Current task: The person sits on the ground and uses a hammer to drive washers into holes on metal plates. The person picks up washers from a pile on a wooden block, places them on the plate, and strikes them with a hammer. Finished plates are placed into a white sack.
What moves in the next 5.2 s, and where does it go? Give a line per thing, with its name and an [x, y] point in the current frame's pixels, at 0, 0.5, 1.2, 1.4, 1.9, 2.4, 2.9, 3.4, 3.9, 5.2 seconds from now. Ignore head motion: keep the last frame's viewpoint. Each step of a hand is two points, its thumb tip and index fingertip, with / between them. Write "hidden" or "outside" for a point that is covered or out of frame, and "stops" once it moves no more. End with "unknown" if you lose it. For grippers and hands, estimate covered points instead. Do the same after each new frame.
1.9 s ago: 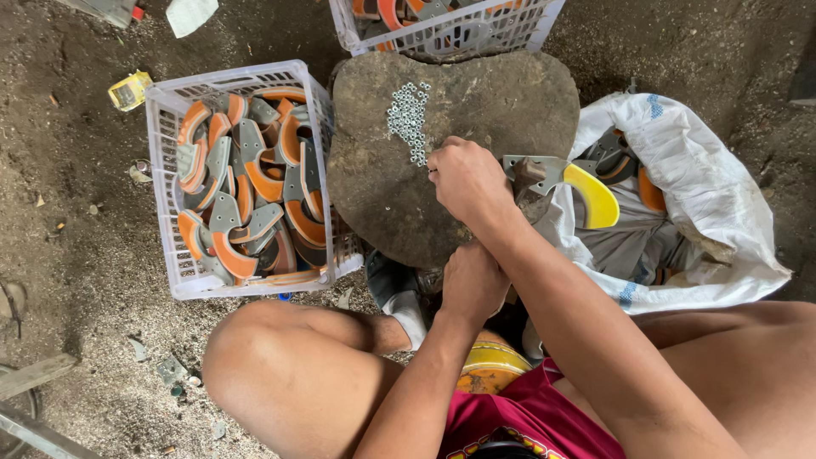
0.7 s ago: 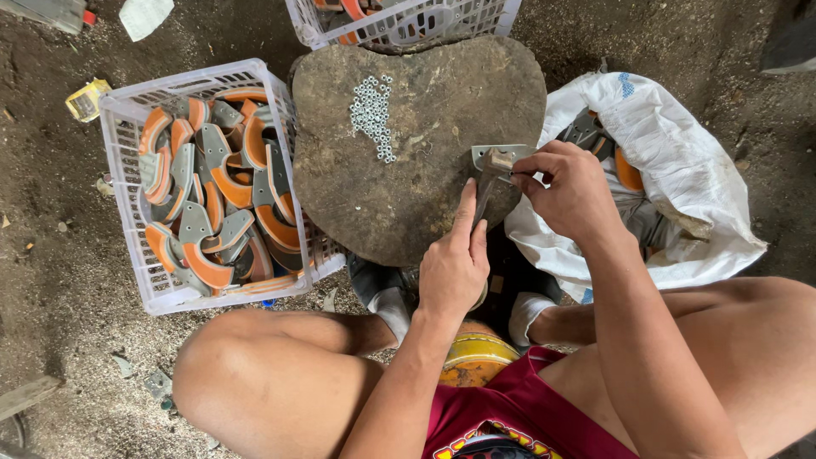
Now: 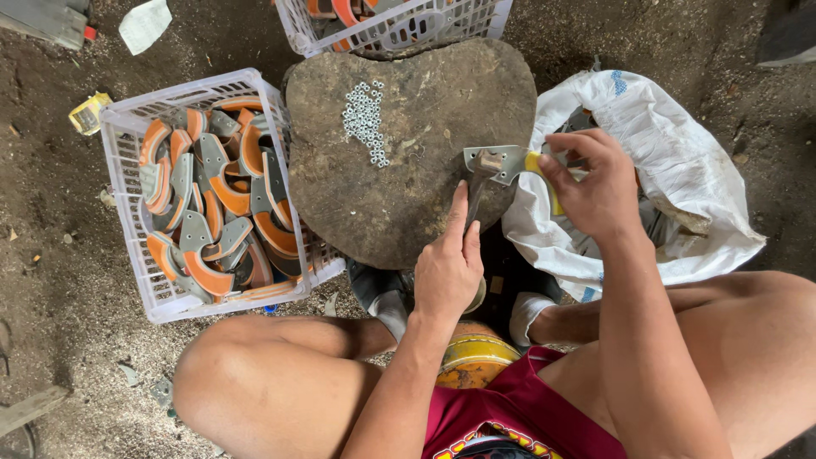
hammer: [479, 182] [526, 189] [484, 179] [479, 181] [497, 186] [502, 193] [490, 185] [487, 182] [504, 193] [506, 180]
metal plate with yellow curved handle: [525, 163] [543, 166] [521, 161] [524, 158] [518, 156] [521, 159] [520, 157] [519, 159] [518, 156] [528, 153]
left hand: [476, 225]/[460, 180] [501, 254]/[482, 206] [477, 227]/[462, 180] [475, 223]/[462, 181] [487, 234]/[475, 187] [489, 235]/[480, 190] [483, 230]/[472, 185] [480, 229]/[467, 184] [491, 241]/[484, 195] [492, 228]/[482, 186]
right hand: [539, 159]/[549, 139] [541, 174]/[543, 148] [532, 171]/[540, 156] [532, 167]/[534, 162] [531, 164]/[538, 156] [531, 164]/[537, 158] [531, 165]/[534, 161] [532, 168]/[536, 161] [531, 167]/[535, 160] [535, 158]/[543, 145]

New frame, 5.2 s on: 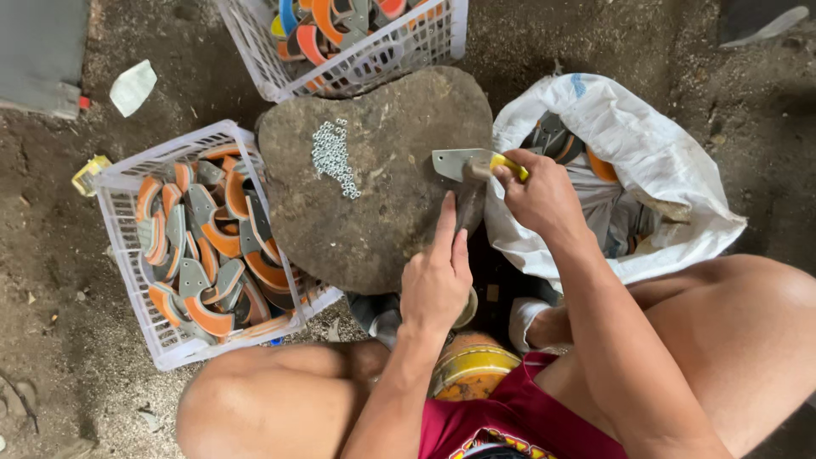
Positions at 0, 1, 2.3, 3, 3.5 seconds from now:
hammer: [469, 191] [455, 204] [455, 204] [456, 204] [437, 194]
metal plate with yellow curved handle: [491, 162] [478, 173] [505, 187] [493, 169] [490, 176]
left hand: [461, 239]/[448, 199] [453, 246]/[428, 203] [454, 248]/[429, 205] [453, 249]/[429, 206] [440, 239]/[419, 197]
right hand: [496, 166]/[504, 153] [459, 129]/[460, 110] [449, 164]/[451, 155] [464, 146]/[468, 136] [498, 168]/[499, 179]

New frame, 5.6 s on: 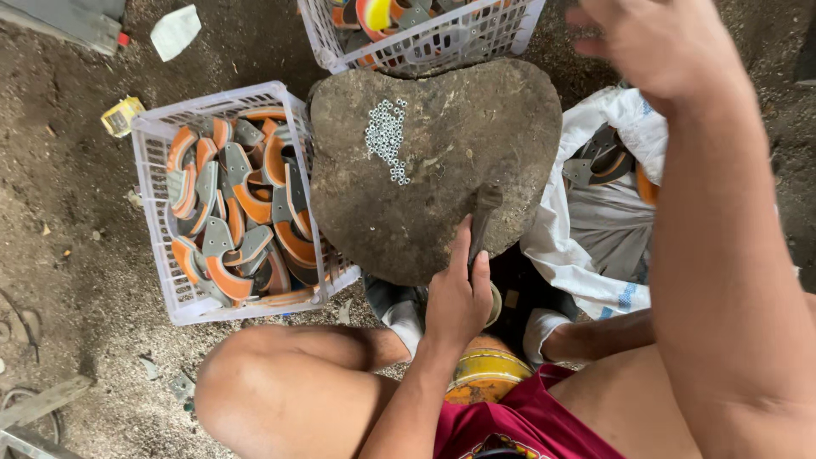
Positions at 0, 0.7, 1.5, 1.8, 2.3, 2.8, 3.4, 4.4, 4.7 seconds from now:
hammer: [482, 217] [481, 216] [479, 217] [476, 219] [472, 214] [431, 210] [440, 213] [488, 220] [483, 221]
metal plate with dark orange-edged curved handle: hidden hidden [609, 178] [574, 203] [540, 201] [523, 232] [549, 193] [521, 216] [521, 216]
left hand: [482, 257]/[465, 216] [481, 252]/[464, 216] [481, 252]/[464, 215] [478, 260]/[460, 221] [475, 255]/[455, 216] [441, 254]/[419, 217] [450, 253]/[428, 216] [485, 263]/[468, 220] [479, 264]/[465, 220]

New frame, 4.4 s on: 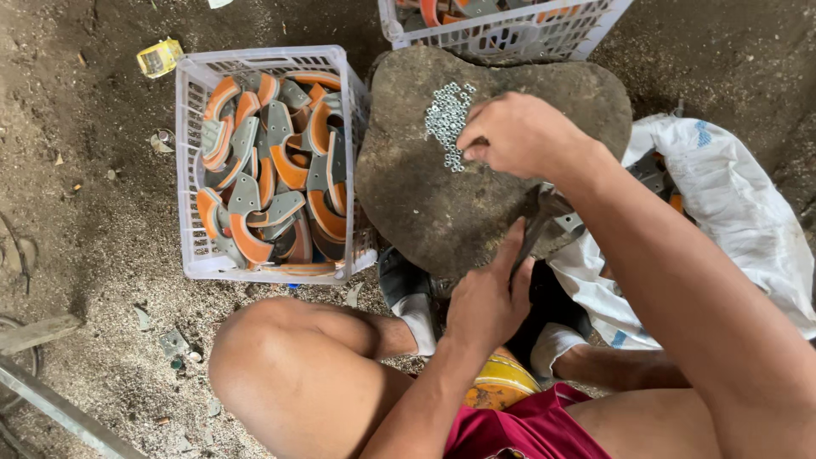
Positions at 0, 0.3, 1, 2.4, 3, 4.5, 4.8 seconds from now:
hammer: [539, 222] [533, 222] [539, 222] [539, 220] [539, 219] [550, 216] [564, 205]
metal plate with dark orange-edged curved handle: [570, 224] [570, 224] [570, 219] [567, 215] [581, 210] [584, 208] [598, 212]
left hand: [529, 264]/[517, 218] [523, 264]/[513, 219] [529, 265]/[516, 218] [527, 263]/[516, 218] [527, 262]/[516, 217] [537, 257]/[534, 209] [529, 281]/[526, 270]
right hand: [471, 150]/[463, 148] [467, 154]/[464, 152] [582, 216]/[584, 198] [578, 215]/[579, 198] [601, 208]/[606, 203] [605, 211]/[610, 208] [508, 220]/[510, 209]

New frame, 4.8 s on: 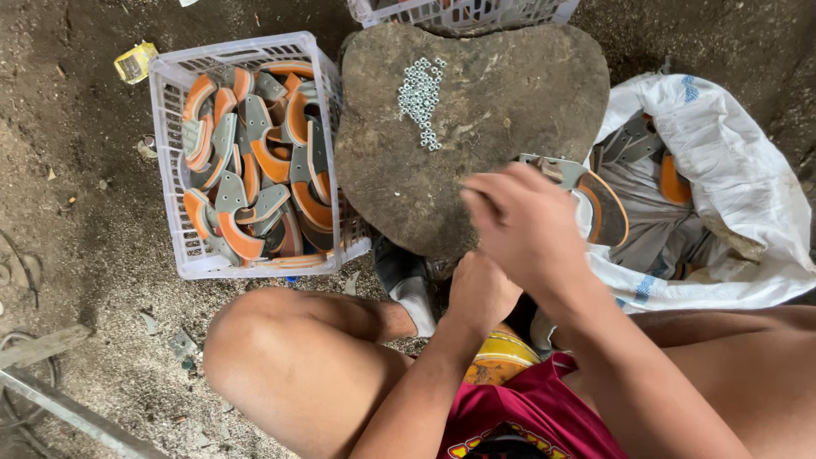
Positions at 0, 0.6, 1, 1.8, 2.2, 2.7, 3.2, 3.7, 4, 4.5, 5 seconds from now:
hammer: [546, 175] [537, 185] [534, 195] [530, 193] [530, 194] [530, 193] [530, 195] [530, 195] [530, 195] [533, 196] [549, 199]
metal plate with dark orange-edged curved handle: [580, 179] [580, 179] [569, 180] [559, 172] [558, 172] [559, 173] [559, 173] [559, 173] [558, 172] [562, 180] [565, 171]
left hand: [516, 255]/[513, 245] [521, 260]/[512, 260] [521, 246]/[508, 194] [520, 241]/[508, 192] [520, 242]/[508, 192] [519, 243]/[507, 193] [519, 243]/[507, 195] [519, 243]/[507, 194] [519, 242]/[507, 192] [522, 239]/[516, 189] [531, 249]/[524, 199]
right hand: [483, 192]/[485, 181] [438, 162]/[440, 158] [572, 203]/[575, 189] [550, 198]/[558, 185] [553, 200]/[556, 184] [556, 199]/[556, 186] [552, 200]/[557, 187] [551, 201]/[556, 187] [552, 200]/[556, 183] [580, 186]/[574, 192] [584, 182]/[581, 187]

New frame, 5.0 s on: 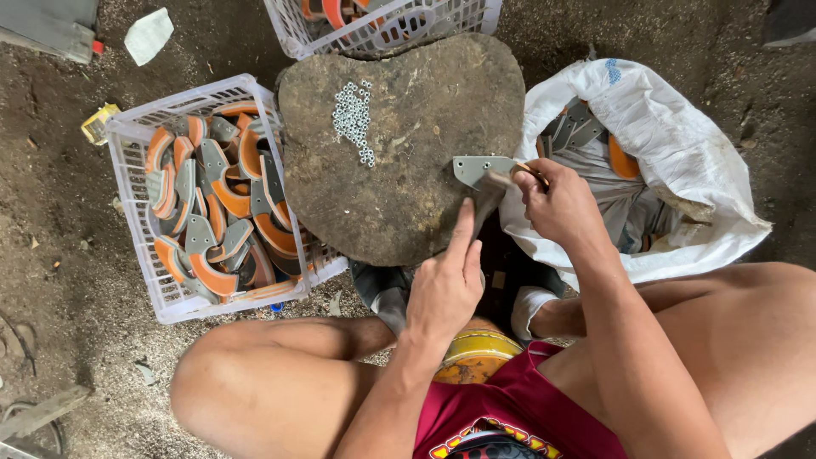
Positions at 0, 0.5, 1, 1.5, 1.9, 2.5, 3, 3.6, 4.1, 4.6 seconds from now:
hammer: [487, 198] [481, 203] [475, 201] [478, 205] [497, 185] [478, 195] [479, 204] [480, 206] [480, 208] [451, 208]
metal plate with dark orange-edged curved handle: [504, 168] [503, 170] [503, 170] [476, 175] [476, 175] [476, 175] [493, 178] [495, 177] [497, 177] [501, 177]
left hand: [478, 247]/[464, 201] [471, 248]/[457, 203] [469, 247]/[455, 202] [476, 253]/[455, 209] [469, 257]/[468, 239] [477, 254]/[458, 207] [474, 253]/[457, 209] [475, 255]/[457, 210] [473, 254]/[453, 209] [452, 251]/[429, 203]
right hand: [522, 176]/[523, 181] [518, 173]/[523, 171] [522, 176]/[524, 171] [461, 127]/[460, 116] [361, 140]/[367, 136] [398, 141]/[400, 143] [478, 172]/[479, 164] [478, 173]/[476, 165] [511, 177]/[527, 175] [515, 180]/[525, 185]

